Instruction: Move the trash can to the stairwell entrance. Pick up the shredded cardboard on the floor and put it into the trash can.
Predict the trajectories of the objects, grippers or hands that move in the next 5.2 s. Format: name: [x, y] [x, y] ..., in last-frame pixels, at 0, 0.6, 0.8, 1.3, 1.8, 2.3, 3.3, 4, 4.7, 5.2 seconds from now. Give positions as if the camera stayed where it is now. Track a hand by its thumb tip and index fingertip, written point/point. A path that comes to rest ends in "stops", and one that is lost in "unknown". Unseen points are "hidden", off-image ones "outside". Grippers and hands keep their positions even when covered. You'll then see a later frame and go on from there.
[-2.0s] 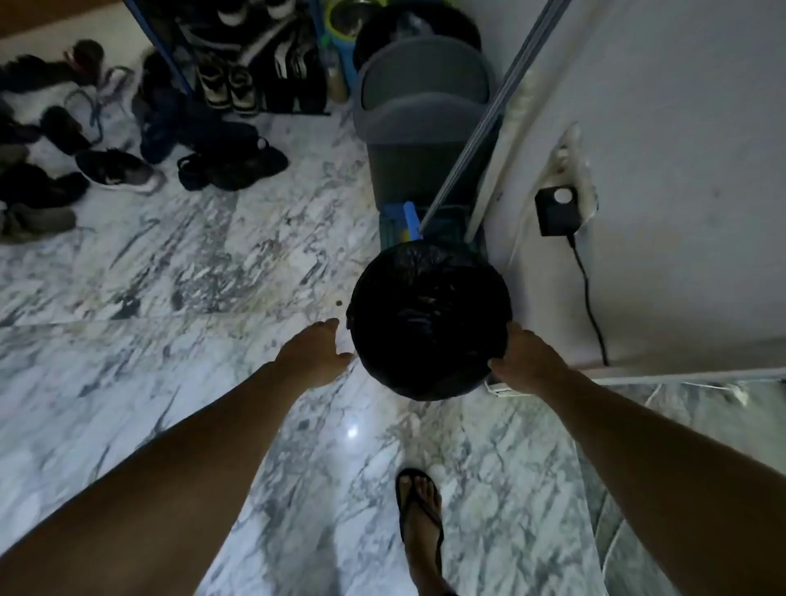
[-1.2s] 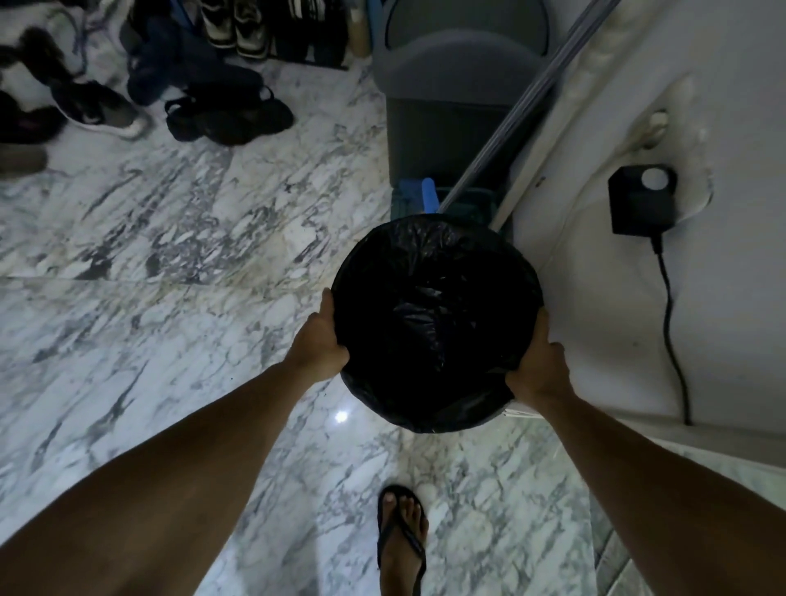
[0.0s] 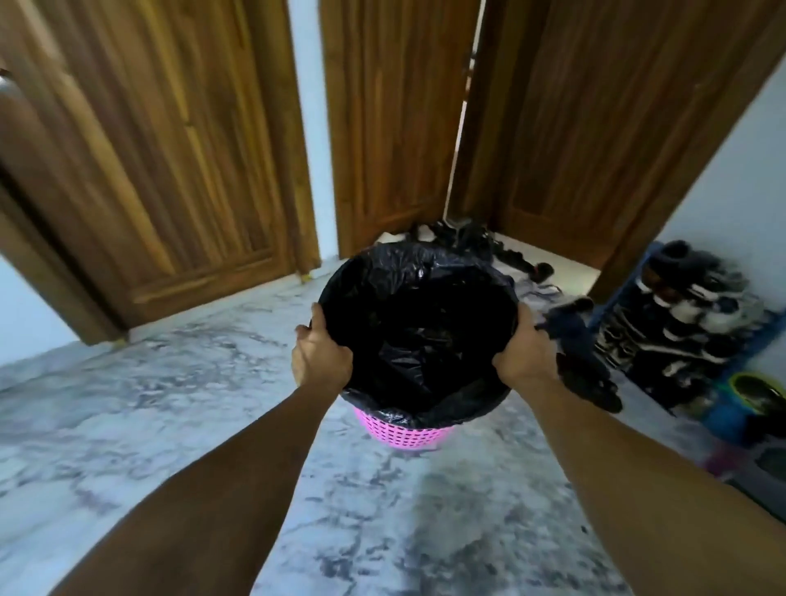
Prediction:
pink trash can with black liner: [418, 342] [177, 313] [94, 319] outside outside outside outside outside outside outside
left hand: [334, 346]/[315, 301] [42, 354]/[5, 309] outside outside unknown
right hand: [497, 355]/[519, 304] [245, 268]/[271, 253] [174, 264]/[179, 261] outside outside outside unknown

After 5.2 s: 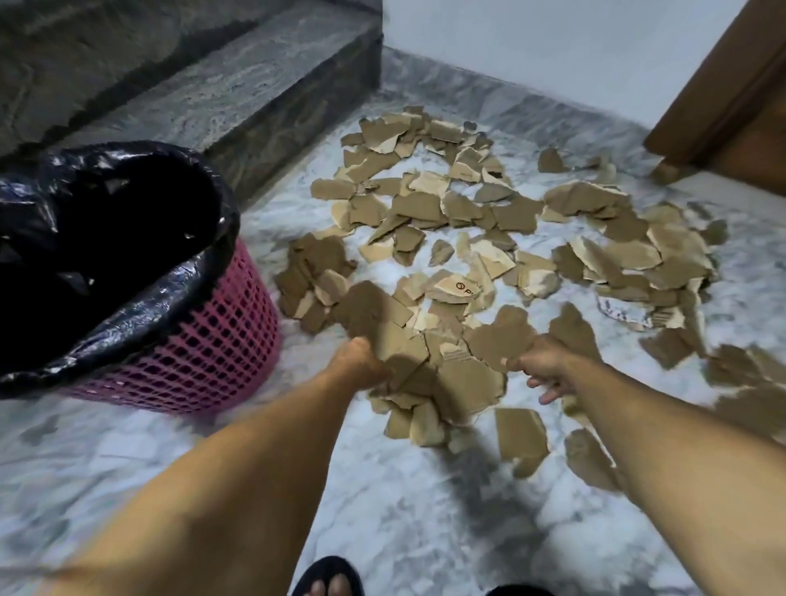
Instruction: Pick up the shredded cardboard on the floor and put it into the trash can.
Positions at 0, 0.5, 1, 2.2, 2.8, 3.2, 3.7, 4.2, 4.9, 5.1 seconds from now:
bunch of torn cardboard pieces: [383, 332] [383, 332] [394, 329] [374, 302] [375, 304] [380, 313] [367, 264] [216, 127] [54, 308] [113, 318]
bunch of torn cardboard with large flat piece: [464, 362] [464, 362] [457, 352] [437, 331] [435, 331] [438, 336] [462, 284] [392, 132] [139, 255] [141, 277]
left hand: [397, 374]/[373, 363] [427, 357]/[373, 365] [413, 332]/[391, 326] [388, 316]/[335, 275] [402, 305]/[347, 274] [396, 312]/[369, 295] [372, 267]/[345, 242] [236, 128]/[188, 97] [62, 258]/[17, 271] [96, 254]/[62, 261]
right hand: [499, 367]/[515, 355] [487, 361]/[500, 315] [473, 342]/[478, 320] [429, 315]/[436, 279] [426, 317]/[438, 291] [428, 317]/[436, 280] [458, 265]/[476, 241] [376, 108]/[405, 78] [113, 183]/[136, 177] [179, 174]/[166, 168]

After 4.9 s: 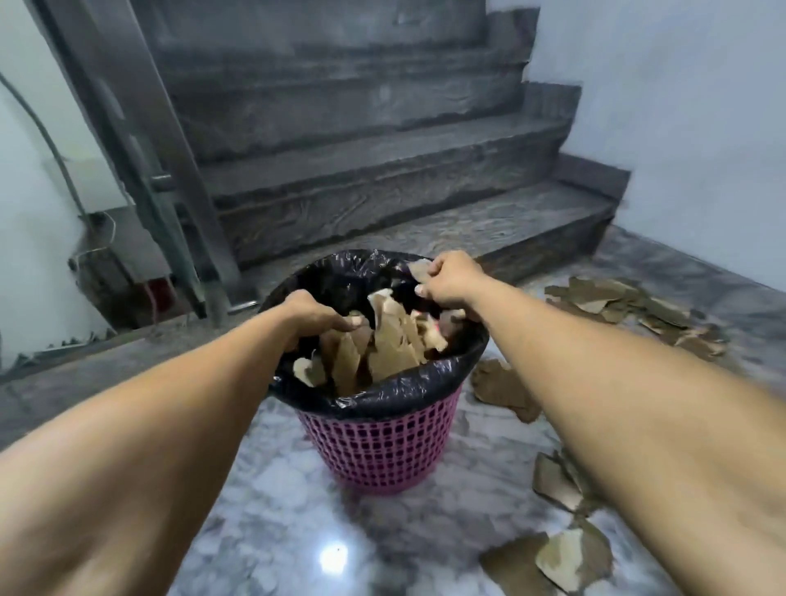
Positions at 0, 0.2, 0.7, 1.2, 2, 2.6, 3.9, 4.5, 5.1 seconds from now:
bunch of torn cardboard pieces: [338, 354] [365, 377] hidden hidden hidden hidden hidden hidden hidden
bunch of torn cardboard with large flat piece: [403, 338] [397, 355] hidden hidden hidden hidden hidden hidden hidden
handful of brown cardboard scraps: [550, 559] [550, 559] [550, 559] [559, 564] [565, 532] [573, 516] [575, 577] [556, 507] [507, 386]
handful of pale cardboard scraps: [588, 475] [588, 475] [588, 475] [581, 471] [550, 471] [584, 469] [694, 490] [662, 465] [581, 412]
left hand: [365, 324]/[329, 321] [382, 328]/[356, 324] [578, 349]/[554, 344] [567, 562]/[519, 511] [557, 560]/[550, 505] [561, 532]/[558, 496] [589, 573]/[598, 516] [576, 492]/[578, 490] [520, 380]/[504, 369]
right hand: [415, 285]/[428, 284] [460, 292]/[457, 286] [637, 382]/[636, 382] [601, 486]/[614, 475] [566, 493]/[583, 462] [608, 482]/[609, 462] [699, 497]/[740, 484] [665, 473]/[684, 466] [585, 405]/[617, 406]

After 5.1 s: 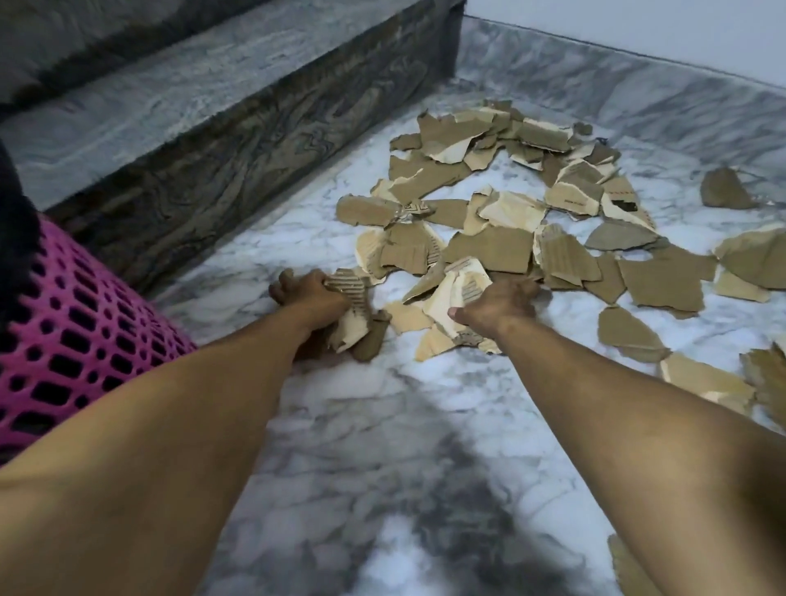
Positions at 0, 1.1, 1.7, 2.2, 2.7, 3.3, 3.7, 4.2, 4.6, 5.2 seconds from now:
pink trash can with black liner: [61, 332] [61, 332] [61, 332] [153, 350] [190, 269] [290, 359] stops
handful of brown cardboard scraps: [341, 310] [346, 293] outside outside hidden hidden hidden hidden hidden hidden
handful of pale cardboard scraps: [459, 301] [498, 255] [113, 148] [183, 231] [183, 231] [183, 231] [183, 231] hidden hidden hidden
handful of small cardboard scraps: hidden hidden [389, 365] [389, 365] [389, 365] [389, 365] [389, 365] [416, 342] [426, 330] [451, 357]
thick stack of cardboard scraps: hidden hidden hidden hidden hidden hidden [689, 436] [689, 436] [694, 447] [738, 483]
left hand: [350, 299]/[332, 285] [348, 280]/[339, 234] outside outside outside outside [388, 321]/[376, 292] [444, 358]/[394, 287] [445, 340]/[431, 317] [481, 372]/[437, 336]
right hand: [446, 306]/[490, 291] [510, 303]/[505, 257] unknown

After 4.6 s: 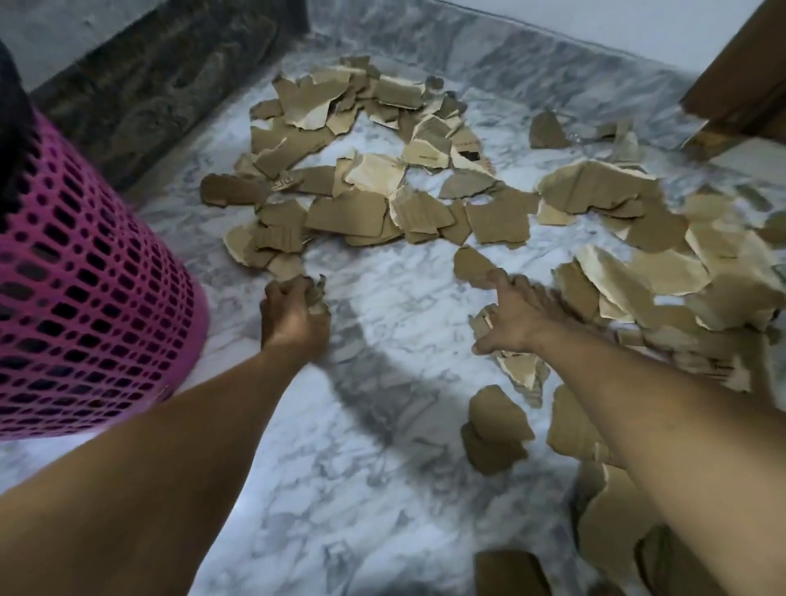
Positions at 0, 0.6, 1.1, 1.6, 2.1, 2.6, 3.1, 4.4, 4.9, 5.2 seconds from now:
handful of small cardboard scraps: [307, 297] [332, 317] [500, 415] [509, 416] [510, 459] [519, 563] [451, 551] [562, 595] outside [577, 580]
thick stack of cardboard scraps: [510, 348] [531, 365] [588, 419] [580, 415] [645, 392] [783, 449] [633, 538] [641, 578] [657, 561] outside
left hand: [322, 303]/[308, 285] [355, 325]/[316, 301] [515, 429]/[495, 386] [509, 425]/[500, 386] [542, 505]/[536, 488] [540, 588]/[527, 537] outside/[471, 569] outside outside outside
right hand: [472, 351]/[487, 279] [491, 352]/[535, 326] [580, 436]/[615, 385] [566, 440]/[628, 393] [624, 413]/[680, 360] [766, 469]/outside [628, 564]/[668, 511] outside/[714, 553] outside/[718, 546] outside

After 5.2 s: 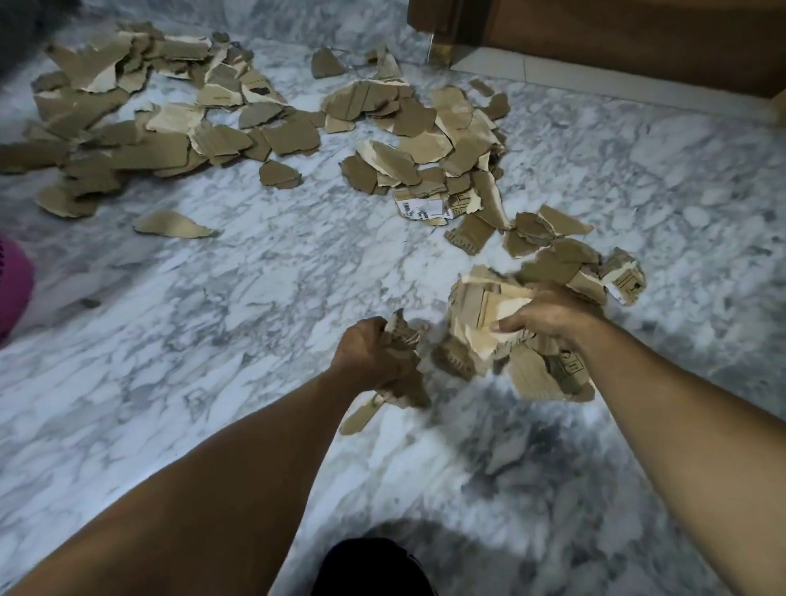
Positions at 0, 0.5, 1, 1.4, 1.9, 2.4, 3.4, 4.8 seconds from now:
handful of small cardboard scraps: [395, 366] [405, 380] [336, 365] [180, 233] outside outside outside hidden
thick stack of cardboard scraps: [497, 329] [470, 361] [467, 356] [331, 244] outside outside outside hidden
left hand: [406, 355]/[393, 344] [417, 398]/[403, 360] [345, 362]/[337, 357] [166, 235]/[148, 211] outside outside outside [107, 170]/[50, 180]
right hand: [494, 332]/[505, 298] [464, 381]/[474, 318] [455, 379]/[471, 316] [298, 269]/[333, 231] outside outside [83, 110]/[91, 99] [154, 155]/[188, 122]

